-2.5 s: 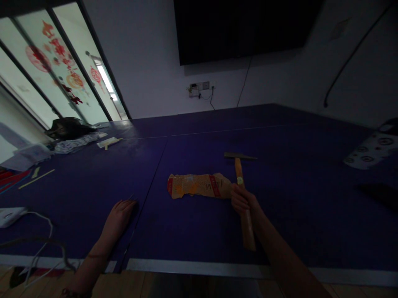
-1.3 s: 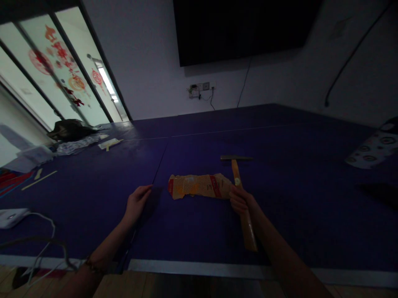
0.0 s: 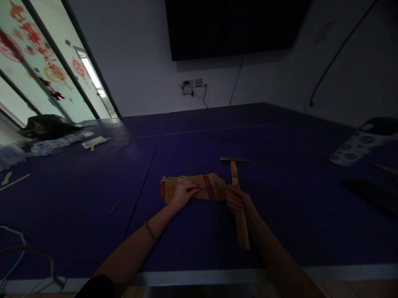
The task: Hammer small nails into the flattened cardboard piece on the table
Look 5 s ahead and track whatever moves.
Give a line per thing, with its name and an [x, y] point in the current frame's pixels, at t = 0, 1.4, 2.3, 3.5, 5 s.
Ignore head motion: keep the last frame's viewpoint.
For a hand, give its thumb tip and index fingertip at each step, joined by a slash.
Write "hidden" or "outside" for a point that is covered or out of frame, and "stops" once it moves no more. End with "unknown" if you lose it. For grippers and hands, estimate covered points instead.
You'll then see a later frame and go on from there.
wooden-handled hammer: [237, 195] [216, 211] [211, 214] [240, 192] [236, 194]
left hand: [199, 190]/[200, 191] [200, 193]/[199, 195] [200, 193]/[199, 194] [143, 199]/[148, 197] [122, 216]/[129, 212]
right hand: [229, 187]/[236, 196] [209, 222]/[215, 228] [206, 228]/[212, 236] [232, 187]/[237, 194] [228, 191]/[235, 200]

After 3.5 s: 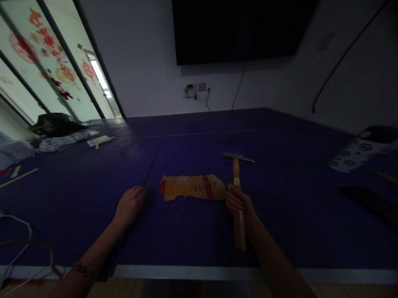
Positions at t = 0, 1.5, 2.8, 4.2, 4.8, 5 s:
wooden-handled hammer: [238, 193] [234, 195] [234, 195] [231, 197] [229, 198] [227, 198]
small metal nail: hidden [127, 204] [195, 189] stops
left hand: [144, 196]/[148, 194] [122, 212]/[129, 208] [194, 191]/[194, 190] stops
right hand: [230, 187]/[235, 195] [226, 191]/[233, 200] [227, 192]/[233, 199] [224, 193]/[229, 200] [222, 193]/[227, 202] [220, 194]/[225, 202]

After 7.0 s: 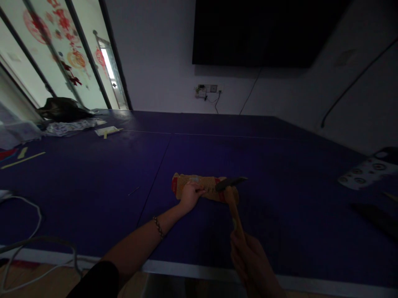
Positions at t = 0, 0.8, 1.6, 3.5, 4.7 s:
wooden-handled hammer: [237, 223] [220, 216] [218, 216] [253, 200] [251, 202]
small metal nail: [132, 192] [132, 192] [132, 192] hidden [199, 189]
left hand: [205, 193]/[205, 193] [205, 193]/[204, 194] [205, 193]/[205, 193] [142, 191]/[144, 192] [199, 192]/[198, 193]
right hand: [231, 233]/[234, 245] [212, 220]/[219, 232] [210, 222]/[214, 232] [250, 195]/[252, 202] [247, 196]/[250, 204]

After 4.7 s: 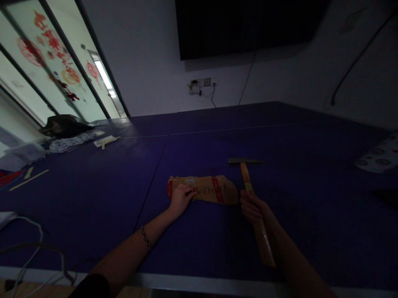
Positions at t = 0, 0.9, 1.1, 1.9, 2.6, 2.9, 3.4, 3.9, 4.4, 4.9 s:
wooden-handled hammer: [251, 200] [248, 203] [249, 203] [248, 202] [247, 202] [235, 204] [205, 216] [204, 214] [203, 216] [246, 200]
right hand: [246, 195]/[251, 203] [242, 197]/[246, 204] [242, 197]/[247, 205] [242, 197]/[246, 205] [240, 196]/[245, 205] [226, 204]/[233, 218] [196, 222]/[203, 232] [193, 225]/[200, 234] [195, 225]/[202, 235] [238, 201]/[245, 212]

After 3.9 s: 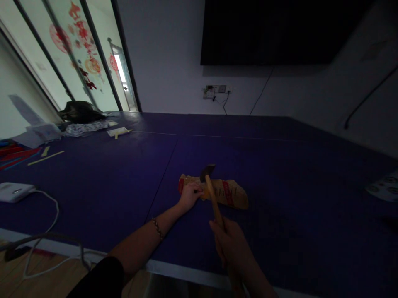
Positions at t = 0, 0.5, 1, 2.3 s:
wooden-handled hammer: [217, 214] [215, 216] [258, 206] [292, 206]
left hand: [203, 194]/[203, 196] [203, 194]/[203, 195] [205, 196]/[204, 192] [207, 198]/[204, 182]
right hand: [206, 222]/[211, 232] [208, 223]/[213, 233] [250, 207]/[255, 218] [286, 206]/[295, 213]

